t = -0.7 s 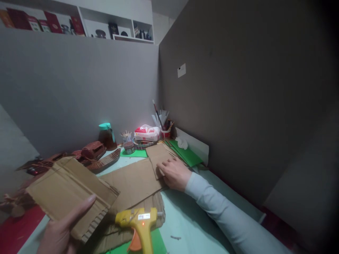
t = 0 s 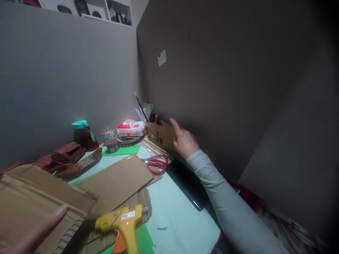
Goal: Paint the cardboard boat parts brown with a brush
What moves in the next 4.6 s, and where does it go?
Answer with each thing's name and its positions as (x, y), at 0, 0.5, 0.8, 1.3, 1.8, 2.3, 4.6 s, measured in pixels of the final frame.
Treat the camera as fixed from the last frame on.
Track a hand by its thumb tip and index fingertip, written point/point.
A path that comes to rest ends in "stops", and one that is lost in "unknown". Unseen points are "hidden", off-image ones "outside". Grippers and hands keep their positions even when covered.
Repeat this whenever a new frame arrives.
folded cardboard boat part: hidden (45, 208) (45, 213) (32, 210) (37, 211) (23, 220) (45, 210)
red-handled scissors: (155, 163) (155, 163) (149, 163) (151, 158) (151, 158) (147, 167) (146, 165)
right hand: (171, 139)/(173, 132) (157, 151)/(158, 145) (152, 169)/(154, 163) (156, 163)/(158, 158) (151, 166)/(151, 161) (145, 165)/(147, 161) (147, 167)/(148, 160)

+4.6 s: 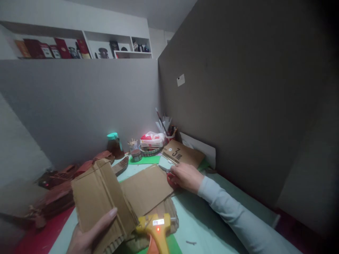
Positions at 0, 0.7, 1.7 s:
folded cardboard boat part: (103, 205) (105, 211) hidden
red-handled scissors: (171, 176) (169, 174) (162, 209)
left hand: (124, 209)/(108, 194) (110, 214)/(117, 199) unknown
right hand: (172, 178)/(173, 172) (159, 180)/(159, 164) (157, 211)/(167, 220)

